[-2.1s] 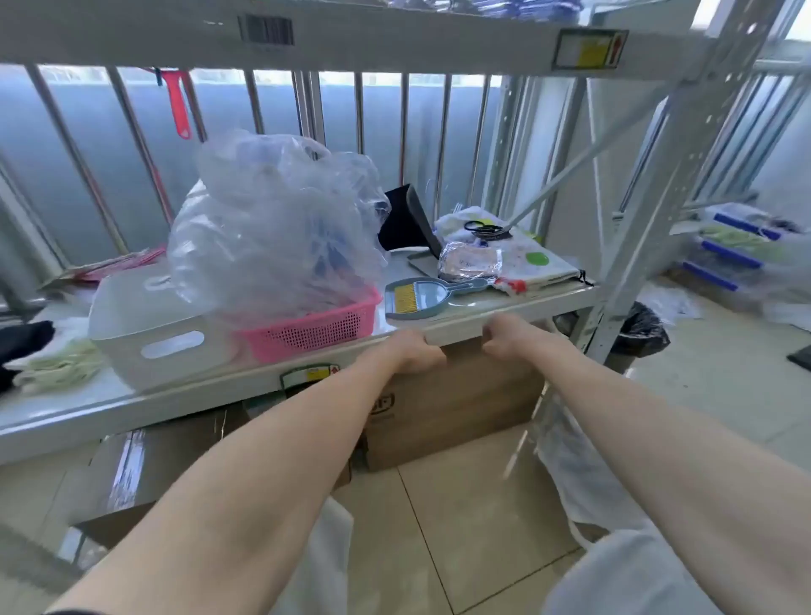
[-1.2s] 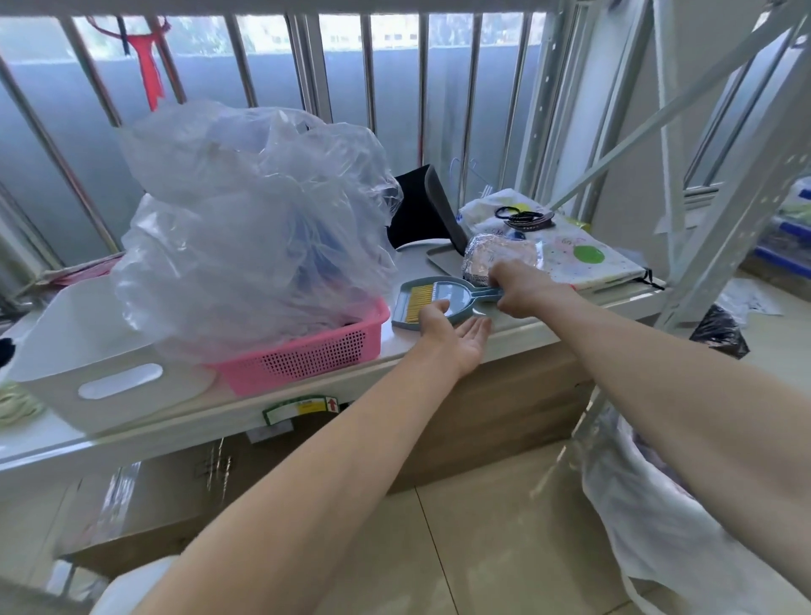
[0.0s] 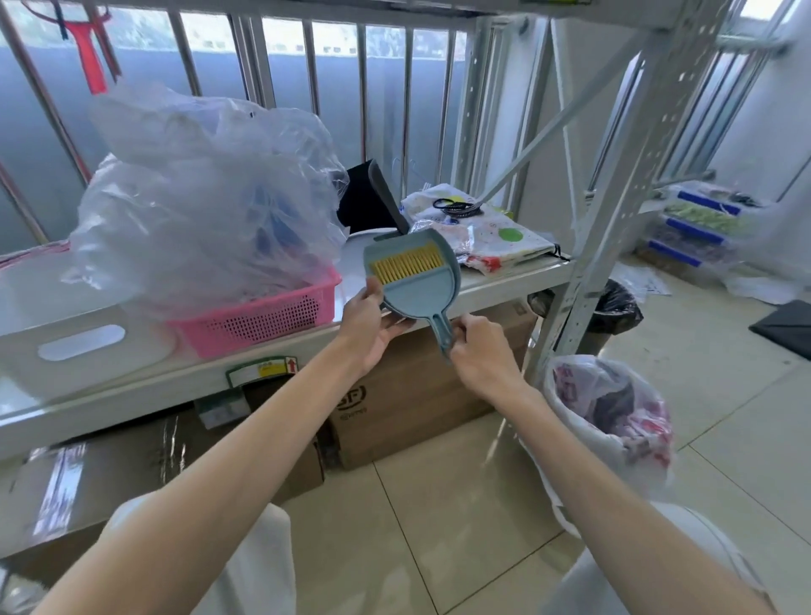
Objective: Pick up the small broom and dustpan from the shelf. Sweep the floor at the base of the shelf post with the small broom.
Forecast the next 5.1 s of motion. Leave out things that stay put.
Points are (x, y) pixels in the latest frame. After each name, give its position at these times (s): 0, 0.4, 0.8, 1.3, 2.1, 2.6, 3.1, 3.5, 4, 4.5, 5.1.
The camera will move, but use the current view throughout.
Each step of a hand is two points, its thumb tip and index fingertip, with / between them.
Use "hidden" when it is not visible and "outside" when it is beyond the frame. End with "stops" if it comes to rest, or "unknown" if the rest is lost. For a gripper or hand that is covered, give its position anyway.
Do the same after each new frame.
small blue broom with yellow bristles: (417, 283) (432, 291) (442, 280) (467, 270) (487, 263) (471, 269) (470, 284) (463, 286) (496, 269) (452, 304) (269, 418)
small blue dustpan: (413, 274) (432, 282) (441, 270) (418, 276) (384, 286) (382, 288) (389, 300) (362, 292) (367, 285) stops
left hand: (377, 284)/(398, 283) (390, 286)/(411, 287) (399, 272)/(422, 272) (389, 275)/(408, 282) (373, 296)/(365, 297) (384, 307)/(377, 303) (396, 318)/(413, 323) (373, 310)/(392, 314) (393, 306)/(398, 310) (376, 345)/(374, 342) (200, 412)/(201, 411)
right hand: (456, 336)/(449, 341) (445, 336)/(447, 348) (450, 328)/(448, 346) (491, 314)/(487, 334) (497, 304)/(487, 309) (484, 308)/(479, 311) (484, 319)/(479, 321) (482, 319)/(476, 322) (489, 306)/(487, 309) (446, 350)/(444, 355) (267, 480)/(268, 483)

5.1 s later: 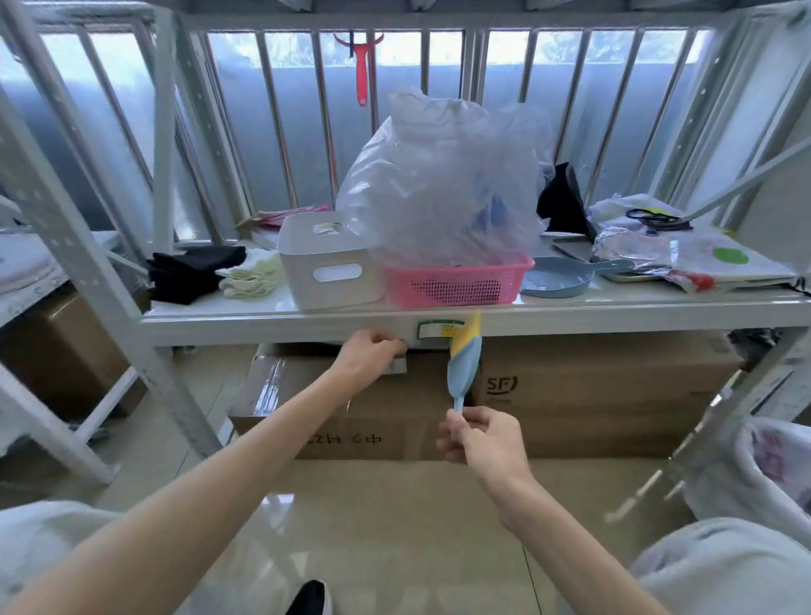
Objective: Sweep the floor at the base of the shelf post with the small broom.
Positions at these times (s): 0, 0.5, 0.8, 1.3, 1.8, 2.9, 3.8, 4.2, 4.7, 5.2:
small blue broom with yellow bristles: (464, 361) (283, 416) (234, 446) (235, 456) (226, 452) (232, 426) (223, 449) (229, 420) (236, 458) (224, 429)
left hand: (404, 344)/(403, 344) (249, 363)/(243, 356) (186, 383)/(162, 375) (188, 361)/(149, 354) (186, 365)/(155, 362) (187, 365)/(152, 360) (189, 366)/(153, 364) stops
right hand: (451, 412)/(448, 416) (297, 471)/(304, 477) (264, 476)/(264, 488) (248, 467)/(250, 471) (243, 461)/(241, 472) (236, 452)/(231, 458) (240, 463)/(235, 464) (239, 449)/(233, 452) (254, 485)/(246, 489) (240, 454)/(235, 461)

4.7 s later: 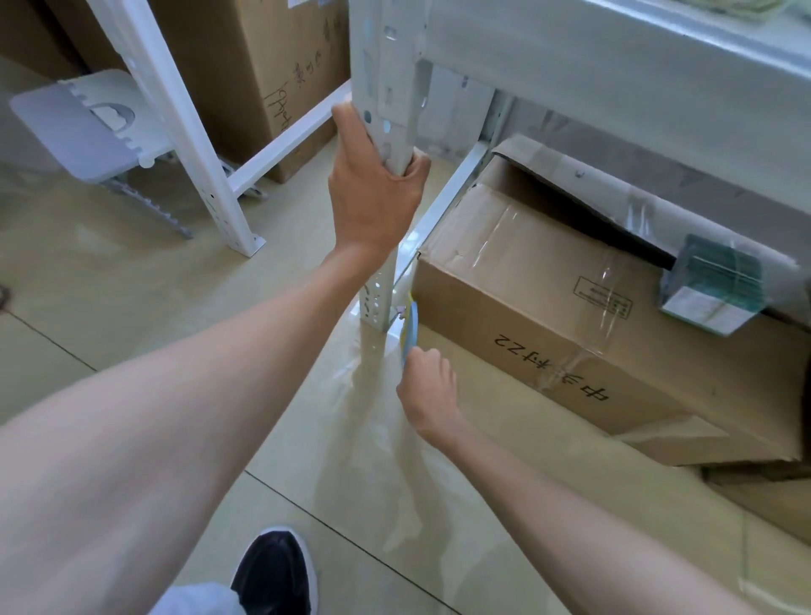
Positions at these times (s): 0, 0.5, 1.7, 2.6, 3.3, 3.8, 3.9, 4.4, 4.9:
small blue broom with yellow bristles: (409, 325) (406, 275) (404, 275) (404, 300) (403, 281) (408, 317) (408, 314) (409, 319) (427, 317)
right hand: (421, 373)/(411, 375) (415, 322)/(406, 327) (412, 320)/(401, 321) (416, 347)/(404, 342) (410, 321)/(402, 326) (420, 363)/(413, 360) (423, 360)/(420, 351) (429, 368)/(425, 364) (471, 357)/(457, 355)

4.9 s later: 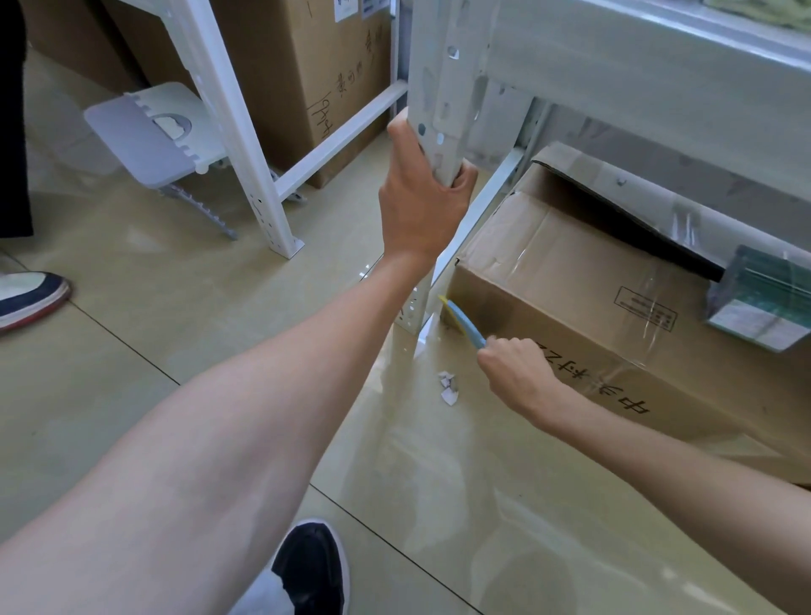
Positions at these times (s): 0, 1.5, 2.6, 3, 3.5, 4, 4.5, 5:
small blue broom with yellow bristles: (464, 321) (461, 326) (349, 297) (391, 260) (387, 279) (382, 368) (346, 371) (500, 402)
left hand: (470, 158)/(420, 125) (461, 160)/(422, 136) (474, 147)/(450, 146) (465, 152)/(438, 163) (472, 151)/(440, 160) (478, 147)/(453, 153) (476, 155)/(443, 159) (473, 155)/(438, 158)
right hand: (508, 362)/(493, 360) (482, 366)/(477, 367) (373, 343)/(351, 345) (381, 297)/(354, 288) (367, 304)/(355, 304) (422, 441)/(409, 444) (371, 374)/(376, 401) (539, 415)/(536, 436)

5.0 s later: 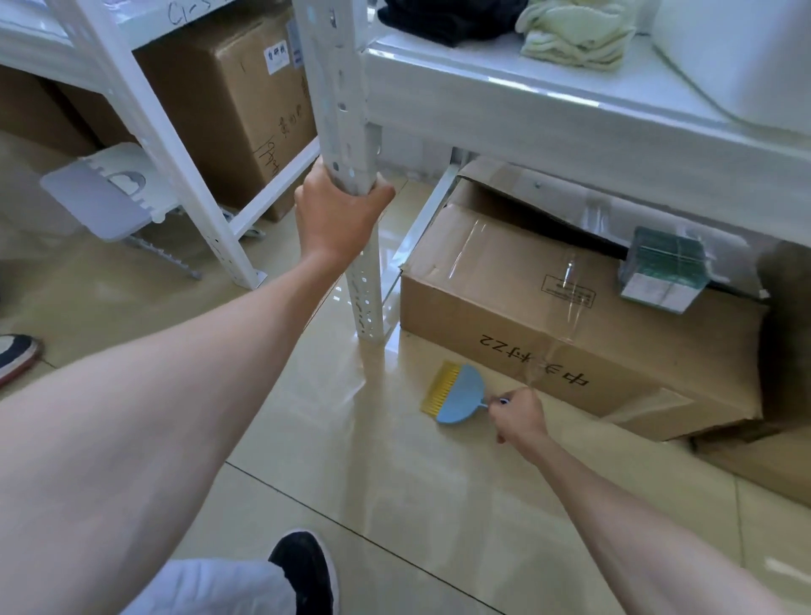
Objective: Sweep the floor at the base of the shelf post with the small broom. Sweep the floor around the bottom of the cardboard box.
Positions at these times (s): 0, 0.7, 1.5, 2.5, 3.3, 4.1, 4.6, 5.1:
small blue broom with yellow bristles: (456, 393) (407, 355) (550, 421) (575, 447) (551, 440) (648, 473) (584, 470) (663, 512)
left hand: (383, 181)/(355, 187) (384, 180)/(351, 186) (390, 178)/(357, 177) (381, 177)/(338, 186) (755, 442)/(794, 367) (733, 414)/(755, 362) (729, 413)/(753, 362) (726, 412)/(750, 363)
right hand: (492, 399)/(491, 418) (434, 357)/(434, 362) (588, 433)/(579, 449) (614, 454)/(617, 480) (585, 442)/(584, 461) (692, 488)/(691, 514) (611, 482)/(630, 514) (714, 525)/(707, 550)

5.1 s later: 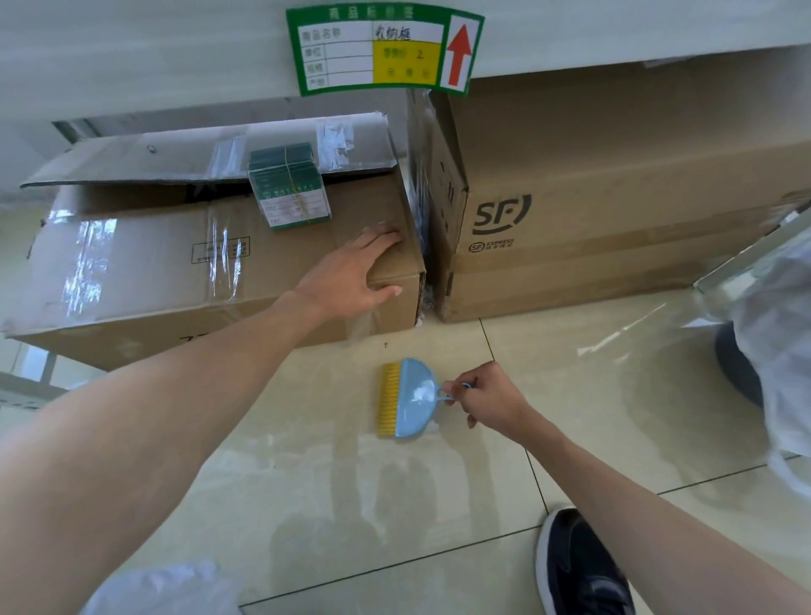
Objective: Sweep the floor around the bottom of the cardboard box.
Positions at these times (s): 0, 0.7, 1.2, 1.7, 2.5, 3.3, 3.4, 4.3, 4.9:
small blue broom with yellow bristles: (411, 398) (411, 378) (436, 376) (448, 370) (434, 270) (441, 337) (438, 312) (454, 336) (428, 269)
left hand: (402, 285)/(401, 230) (398, 288)/(397, 233) (413, 284)/(405, 216) (552, 198)/(556, 99) (527, 214)/(552, 136) (526, 213)/(552, 136) (523, 212)/(549, 136) (529, 218)/(551, 136) (530, 209)/(551, 129)
right hand: (448, 381)/(451, 406) (448, 375)/(454, 397) (473, 373)/(476, 396) (480, 365)/(501, 391) (447, 321)/(439, 308) (449, 379)/(450, 373) (451, 358)/(447, 354) (465, 388)/(460, 382) (430, 319)/(426, 303)

